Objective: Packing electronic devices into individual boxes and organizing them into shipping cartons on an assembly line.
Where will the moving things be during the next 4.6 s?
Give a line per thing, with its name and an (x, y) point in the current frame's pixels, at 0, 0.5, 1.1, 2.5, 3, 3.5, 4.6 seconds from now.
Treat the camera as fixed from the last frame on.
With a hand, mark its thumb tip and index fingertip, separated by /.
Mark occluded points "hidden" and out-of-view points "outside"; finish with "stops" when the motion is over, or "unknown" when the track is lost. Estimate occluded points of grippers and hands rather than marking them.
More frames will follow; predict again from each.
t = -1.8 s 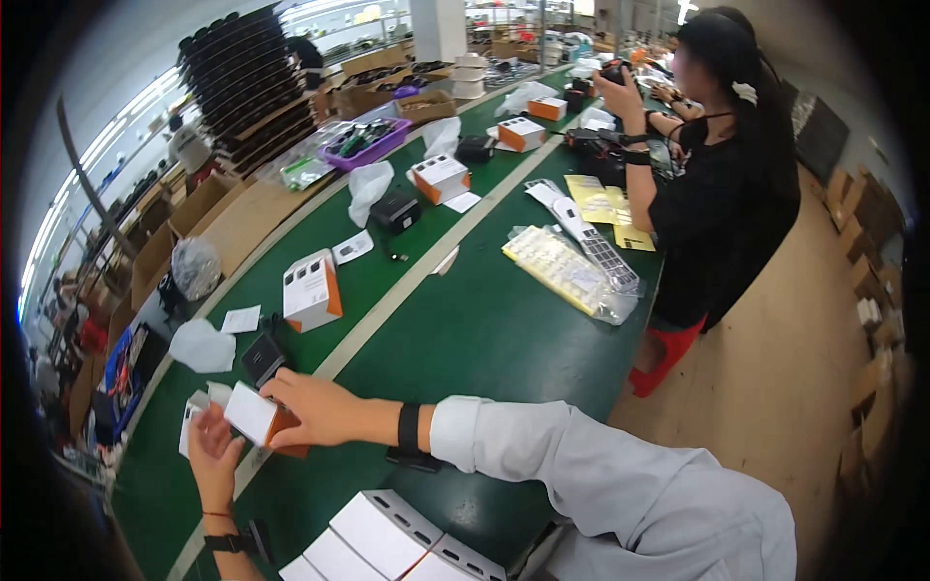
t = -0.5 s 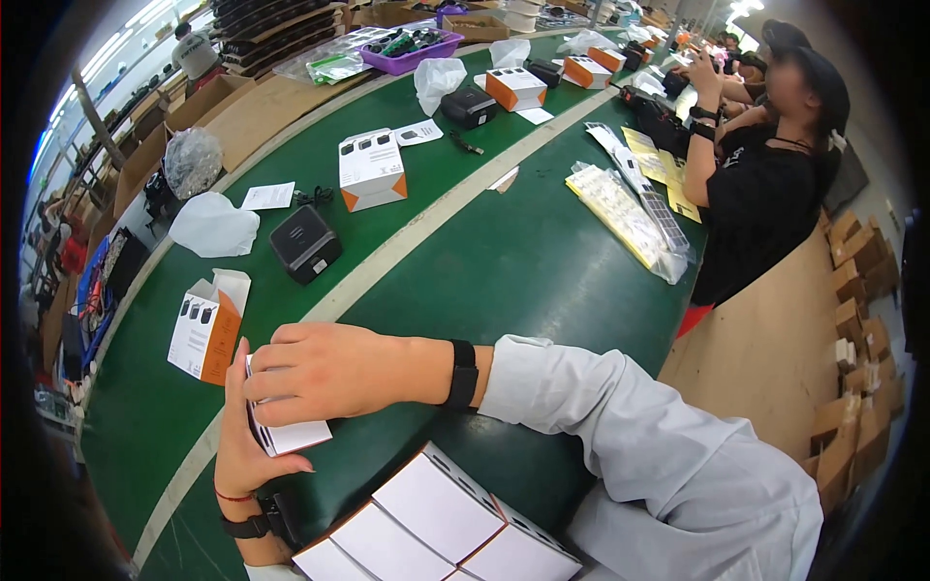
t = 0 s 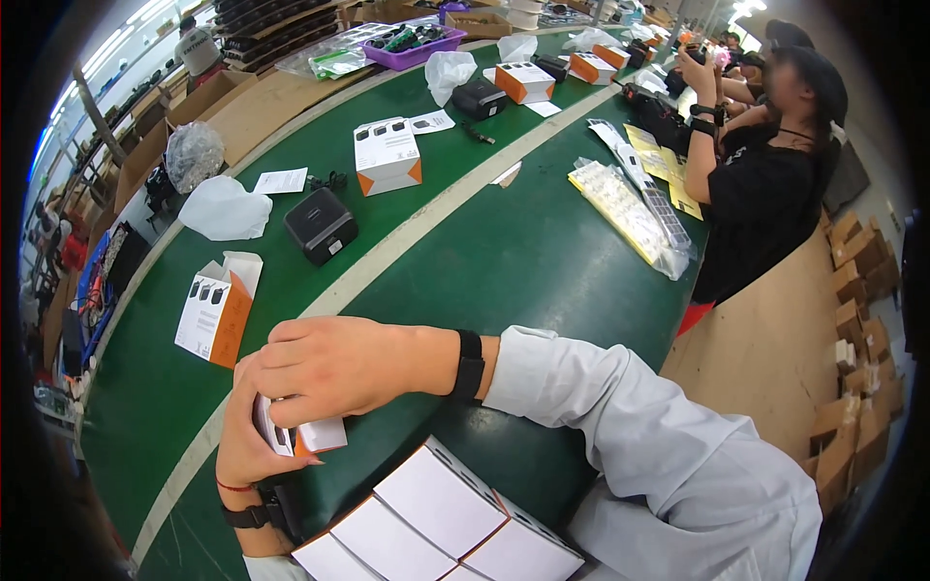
white and orange product box: (298, 424) (258, 410) (193, 416) (100, 468) (136, 415) (143, 386) (143, 386)
white and orange product box: (520, 550) (520, 550) (520, 550) (520, 550) (520, 550) (520, 550) (180, 435)
translucent white bag: hidden (287, 359) (276, 352) (169, 314) (136, 288) (144, 297) (144, 297)
left hand: (321, 465)/(281, 363) (274, 458)/(243, 357) (235, 450)/(161, 371) (126, 464)/(99, 433) (184, 422)/(136, 413) (164, 416)/(133, 407) (230, 459)/(156, 403)
right hand: (305, 407)/(297, 407) (322, 375)/(323, 357) (302, 392)/(271, 369) (166, 353)/(161, 348) (94, 278)/(97, 267) (308, 561)/(230, 519) (201, 448)/(217, 405)

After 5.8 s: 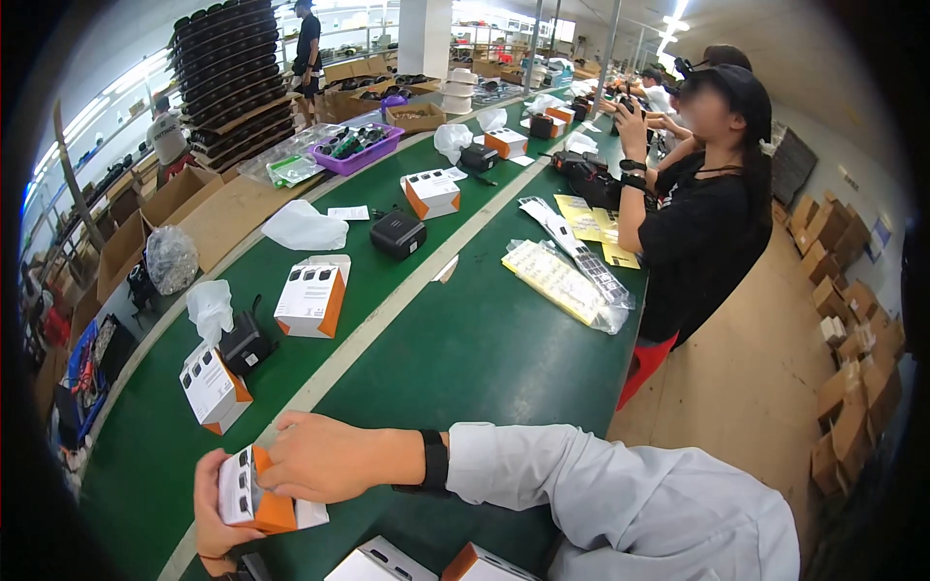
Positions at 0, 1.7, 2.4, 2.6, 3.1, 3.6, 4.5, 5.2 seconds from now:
white and orange product box: (259, 491) (129, 508) (110, 514) (113, 519) (123, 512) (125, 508) (142, 472) (142, 472)
white and orange product box: (381, 564) (381, 564) (381, 564) (381, 564) (381, 564) (381, 564) outside (197, 493)
translucent white bag: (250, 479) (196, 396) (166, 391) (169, 406) (128, 366) (144, 379) stops
white paper leaflet: hidden hidden (151, 488) (137, 480) (148, 474) (153, 443) (172, 396) (172, 396)
left hand: (263, 537)/(219, 453) (162, 502)/(99, 459) (147, 508)/(101, 477) (137, 505)/(101, 494) (151, 504)/(126, 504) (147, 502)/(125, 505) (170, 509)/(148, 490) (190, 531)/(149, 487)
right hand: (295, 510)/(275, 483) (168, 367)/(174, 364) (182, 443)/(171, 434) (170, 419)/(169, 411) (95, 332)/(100, 323) (175, 457)/(144, 429) outside (180, 505)/(180, 463)

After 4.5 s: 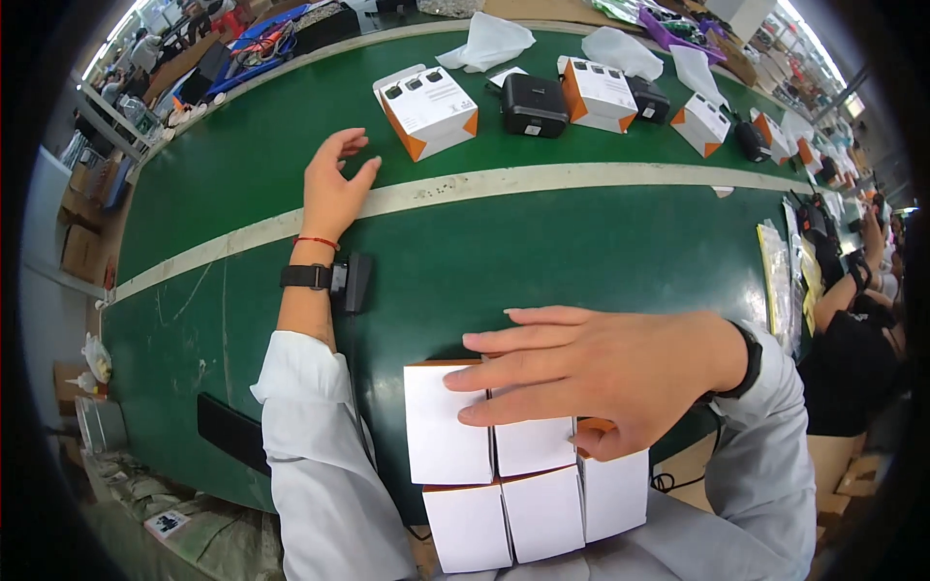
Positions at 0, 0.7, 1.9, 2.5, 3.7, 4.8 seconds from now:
white and orange product box: (533, 436) (423, 171) (353, 252) (427, 257) (306, 134) (219, 145)
translucent white bag: hidden hidden hidden (413, 252) hidden (368, 93)
left hand: (377, 165)/(362, 132) (420, 196)/(396, 121) (333, 306)/(363, 219) (378, 323)/(428, 186) (300, 183)/(243, 98) (233, 181)/(191, 117)
right hand: (576, 428)/(474, 408) (459, 159)/(494, 125) (381, 235)/(352, 218) (486, 374)/(445, 279) (404, 91)/(391, 94) (366, 124)/(360, 109)

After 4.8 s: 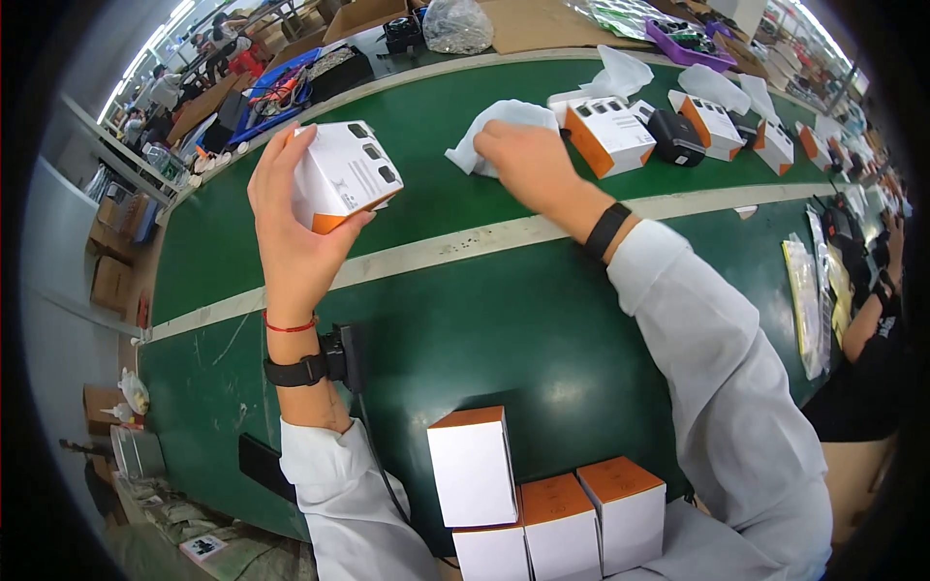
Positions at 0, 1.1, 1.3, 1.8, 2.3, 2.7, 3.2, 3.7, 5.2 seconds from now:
white and orange product box: (346, 174) (342, 155) (339, 152) (315, 163) (414, 170) (418, 161) stops
white and orange product box: (625, 511) (625, 511) (625, 511) (625, 511) (625, 511) (625, 511) (625, 511) (505, 561) (393, 336)
translucent white bag: (497, 131) (480, 94) stops
white paper leaflet: hidden (420, 185) (413, 148) (463, 99) (514, 159) stops
left hand: (358, 218)/(311, 137) (317, 215)/(265, 163) (311, 199)/(270, 173) (300, 190)/(264, 185) (400, 218)/(363, 184) (379, 214)/(343, 189) (343, 216)/(318, 194) (316, 223)/(294, 199) (391, 358)/(397, 290)
right hand: (485, 162)/(478, 146) (405, 149)/(390, 167) (406, 131)/(391, 147) (461, 125)/(460, 119) (534, 234)/(509, 234) (565, 339)/(527, 338) (587, 496)/(598, 513) outside/(487, 563) (383, 328)/(336, 316)

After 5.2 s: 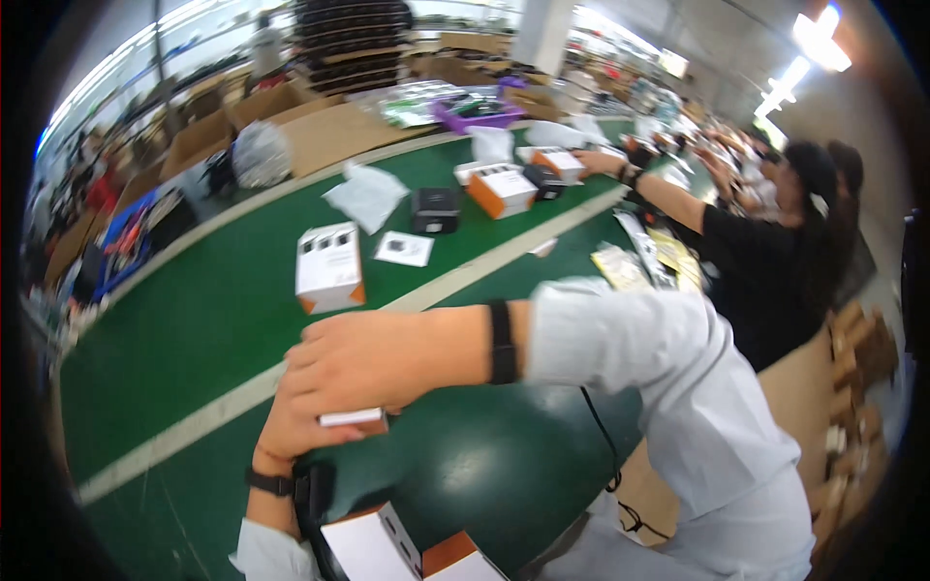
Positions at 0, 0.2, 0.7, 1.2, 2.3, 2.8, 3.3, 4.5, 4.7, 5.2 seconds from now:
white and orange product box: (353, 420) (347, 437) (339, 386) (243, 352) (171, 322) (170, 344) (185, 351) (210, 301) stops
white and orange product box: (371, 543) (371, 543) (371, 543) (371, 543) (371, 543) (371, 543) (371, 543) (296, 385) (277, 402) (266, 435)
translucent white bag: hidden hidden (336, 370) hidden (237, 274) (255, 234) stops
white paper leaflet: hidden hidden hidden hidden hidden hidden (226, 294) (320, 219) stops
left hand: (357, 440)/(341, 381) (343, 459)/(335, 406) (346, 446)/(310, 340) (247, 380)/(214, 320) (178, 367)/(145, 296) (178, 369)/(137, 322) (180, 375)/(156, 318) (310, 432)/(248, 351) (292, 448)/(242, 362) (270, 490)/(245, 395)
right hand: (353, 408)/(316, 406) (345, 429)/(299, 430) (365, 399)/(353, 378) (270, 328)/(270, 330) (244, 282)/(242, 275) (230, 297)/(220, 283) (220, 308)/(228, 288) (286, 404)/(291, 360) (303, 436)/(263, 381) (295, 460)/(282, 442)

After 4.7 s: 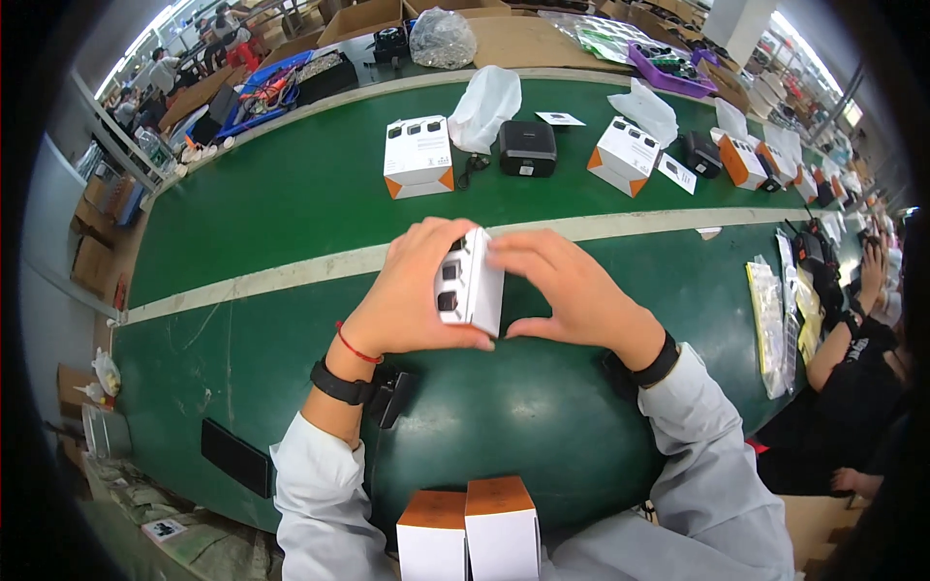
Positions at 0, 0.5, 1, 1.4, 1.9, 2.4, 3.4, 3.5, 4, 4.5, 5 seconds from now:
white and orange product box: (471, 283) (477, 311) (423, 283) (411, 246) (276, 197) (245, 206) (228, 137) (235, 160) (235, 183) (247, 195) (247, 195)
white and orange product box: (433, 537) (433, 537) (433, 537) (433, 537) (433, 537) (433, 537) (433, 537) (433, 537) (433, 537) (433, 537) (260, 482)
white and orange product box: (503, 530) (503, 530) (503, 530) (503, 530) (503, 530) (503, 530) (503, 530) (503, 530) (503, 530) (503, 530) (312, 518)
translucent white bag: hidden (447, 309) (434, 273) (396, 228) (357, 182) (366, 169) (350, 109) stops
white paper leaflet: hidden hidden hidden hidden hidden hidden hidden (290, 154) (319, 172) (337, 176) (337, 176)
left hand: (486, 339)/(474, 225) (441, 380)/(458, 263) (367, 337)/(382, 231) (366, 321)/(307, 179) (281, 238)/(230, 171) (254, 235)/(220, 184) (200, 169)/(206, 99) (209, 200)/(195, 127) (225, 233)/(186, 161) (266, 295)/(255, 248) (284, 532)/(252, 410)
right hand: (509, 329)/(497, 254) (494, 354)/(492, 330) (464, 302)/(459, 263) (425, 235)/(404, 238) (361, 177)/(366, 174) (370, 130)/(372, 122) (327, 157)/(322, 138) (325, 169)/(321, 157) (299, 155)/(304, 165) (312, 513)/(267, 472) (338, 505)/(290, 492)

